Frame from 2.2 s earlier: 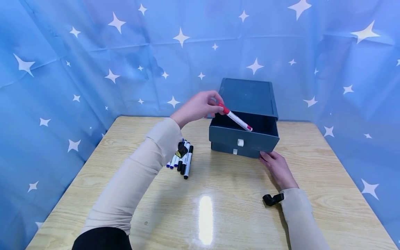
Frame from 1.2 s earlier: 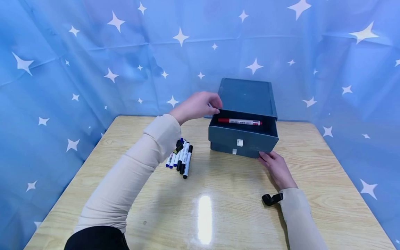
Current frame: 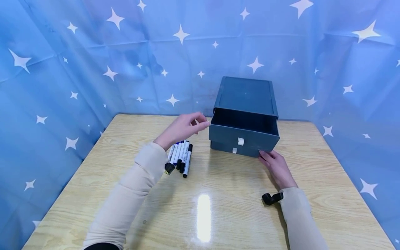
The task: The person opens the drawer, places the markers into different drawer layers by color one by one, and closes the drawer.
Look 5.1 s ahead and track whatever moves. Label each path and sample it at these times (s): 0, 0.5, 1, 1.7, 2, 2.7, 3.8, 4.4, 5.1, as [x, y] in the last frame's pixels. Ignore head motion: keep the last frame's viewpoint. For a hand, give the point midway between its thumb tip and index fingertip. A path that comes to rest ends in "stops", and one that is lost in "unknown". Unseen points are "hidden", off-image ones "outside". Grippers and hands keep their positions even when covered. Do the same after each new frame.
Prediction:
dark teal top drawer with white pull tab: [243, 133] [243, 133] [243, 134] [243, 134] [244, 134] [245, 133] [245, 129] [243, 125] [243, 122]
left hand: [213, 125] [216, 136] [215, 137] [215, 139] [215, 140] [216, 140] [220, 135] [223, 131] [224, 128]

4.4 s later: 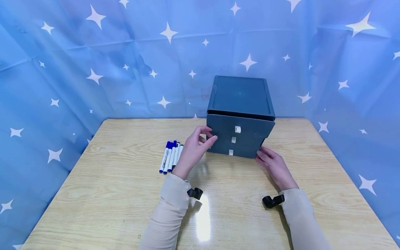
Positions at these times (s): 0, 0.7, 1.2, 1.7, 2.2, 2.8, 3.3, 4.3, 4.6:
dark teal middle drawer with white pull tab: [236, 140] [236, 140] [236, 140] [236, 140] [236, 139] [236, 139] [236, 143] [235, 153] [235, 153]
left hand: [218, 134] [219, 130] [223, 134] [235, 143] [241, 146] [243, 147] [242, 151] [240, 170] [243, 169]

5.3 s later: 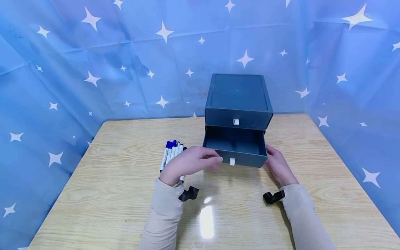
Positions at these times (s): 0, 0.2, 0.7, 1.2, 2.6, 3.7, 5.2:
left hand: [226, 162] [215, 157] [185, 141] [173, 139] [173, 144] [172, 147] [170, 138]

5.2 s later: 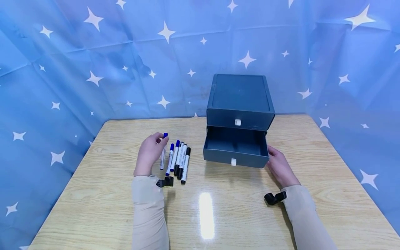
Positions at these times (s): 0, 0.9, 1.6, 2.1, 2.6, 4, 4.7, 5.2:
blue-capped white marker: [164, 152] [184, 135] [201, 131] [216, 142] [221, 145] hidden hidden hidden
left hand: [172, 138] [182, 130] [193, 128] [211, 138] [215, 141] [216, 147] [210, 141] [193, 137]

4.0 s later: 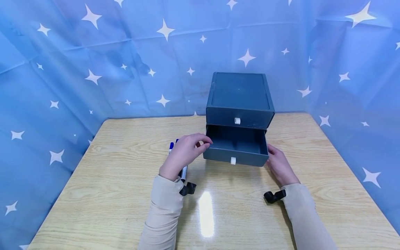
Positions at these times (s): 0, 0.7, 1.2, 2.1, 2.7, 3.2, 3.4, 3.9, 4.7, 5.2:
blue-capped white marker: [171, 151] [171, 151] [171, 151] [171, 151] [171, 151] [169, 160] [167, 160] [162, 160] [158, 148] [180, 134]
left hand: [216, 145] [210, 139] [192, 136] [179, 139] [178, 144] [178, 148] [177, 150] [172, 146] [179, 136] [194, 130]
right hand: [266, 144] [266, 144] [266, 144] [266, 144] [266, 144] [266, 144] [267, 144] [268, 142] [277, 130] [283, 114]

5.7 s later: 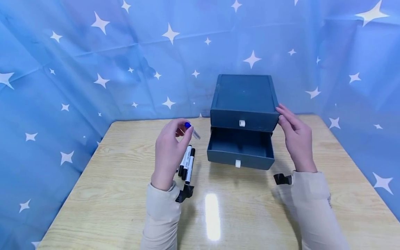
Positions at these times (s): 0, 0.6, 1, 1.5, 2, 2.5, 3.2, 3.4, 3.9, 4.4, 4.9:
blue-capped white marker: [193, 131] [218, 132] [230, 140] [229, 145] [233, 149] [235, 149] [233, 150] hidden hidden hidden hidden
left hand: [196, 126] [210, 132] [220, 137] [222, 142] [222, 144] [222, 144] [209, 138] [201, 137] [190, 143] [186, 146] [187, 149]

